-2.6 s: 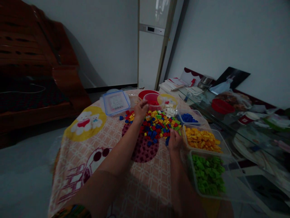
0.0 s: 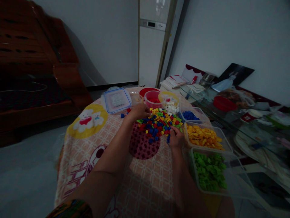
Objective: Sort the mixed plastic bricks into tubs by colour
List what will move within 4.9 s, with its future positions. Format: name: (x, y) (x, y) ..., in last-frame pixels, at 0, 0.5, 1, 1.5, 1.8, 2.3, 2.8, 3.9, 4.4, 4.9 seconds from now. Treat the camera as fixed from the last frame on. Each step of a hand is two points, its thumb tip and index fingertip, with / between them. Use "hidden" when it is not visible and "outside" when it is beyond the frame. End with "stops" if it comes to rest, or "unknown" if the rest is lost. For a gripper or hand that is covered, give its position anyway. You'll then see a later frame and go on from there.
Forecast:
left hand: (149, 115)/(149, 116) (151, 121)/(151, 121) (152, 103)/(151, 102) (153, 103)/(152, 98) (158, 111)/(159, 110) (164, 125)/(165, 124) (158, 110)/(158, 110) (156, 126)/(155, 124) (154, 119)/(155, 119) (154, 105)/(152, 104)

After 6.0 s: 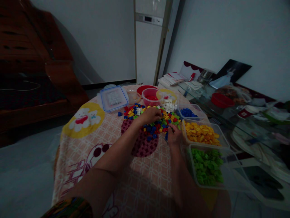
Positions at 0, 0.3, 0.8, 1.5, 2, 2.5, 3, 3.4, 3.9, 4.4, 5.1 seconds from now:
left hand: (158, 119)/(161, 119) (158, 123)/(160, 122) (158, 124)/(160, 123) (149, 102)/(147, 100) (151, 101)/(149, 96) (148, 102)/(148, 98) (151, 102)/(151, 97) (158, 119)/(159, 120) (158, 131)/(158, 126) (158, 131)/(159, 127) (149, 101)/(149, 97)

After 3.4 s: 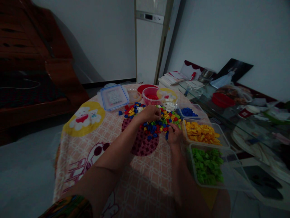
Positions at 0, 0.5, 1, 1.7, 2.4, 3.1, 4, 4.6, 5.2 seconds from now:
left hand: (159, 119)/(159, 119) (158, 130)/(158, 125) (159, 130)/(159, 126) (150, 100)/(149, 96) (166, 125)/(167, 124) (161, 115)/(162, 114) (154, 101)/(150, 94) (166, 115)/(167, 114) (169, 127)/(170, 126)
right hand: (170, 127)/(167, 125) (170, 127)/(167, 124) (170, 127)/(167, 125) (170, 128)/(167, 125) (174, 127)/(170, 123) (173, 127)/(170, 123) (173, 127)/(169, 123) (176, 125)/(172, 121) (179, 124)/(174, 121)

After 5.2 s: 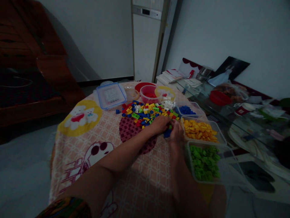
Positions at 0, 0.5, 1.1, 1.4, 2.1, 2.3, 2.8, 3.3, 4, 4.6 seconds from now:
left hand: (167, 125)/(168, 124) (167, 125)/(168, 123) (154, 100)/(151, 100) (149, 98)/(146, 98) (151, 99)/(149, 96) (150, 109)/(148, 109) (139, 124)/(140, 122) (146, 110)/(145, 110) (146, 108)/(146, 106) (139, 126)/(143, 120)

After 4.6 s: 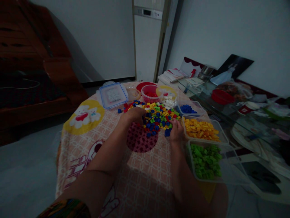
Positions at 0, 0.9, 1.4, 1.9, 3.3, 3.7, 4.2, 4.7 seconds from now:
left hand: (140, 125)/(144, 118) (137, 125)/(137, 121) (140, 123)/(141, 122) (145, 116)/(144, 114) (135, 121)/(132, 122) (142, 113)/(142, 113) (151, 96)/(152, 91) (147, 124)/(150, 120)

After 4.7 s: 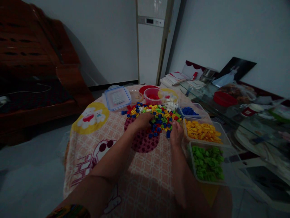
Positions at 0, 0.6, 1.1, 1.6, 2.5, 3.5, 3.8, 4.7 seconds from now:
left hand: (149, 125)/(152, 121) (148, 127)/(149, 126) (144, 123)/(146, 121) (150, 132)/(150, 126) unknown
right hand: (175, 122)/(171, 120) (175, 122)/(171, 120) (175, 122)/(171, 120) (174, 122)/(171, 120) (174, 122)/(170, 120) (174, 122)/(171, 120) (174, 122)/(171, 120) (161, 124)/(159, 123)

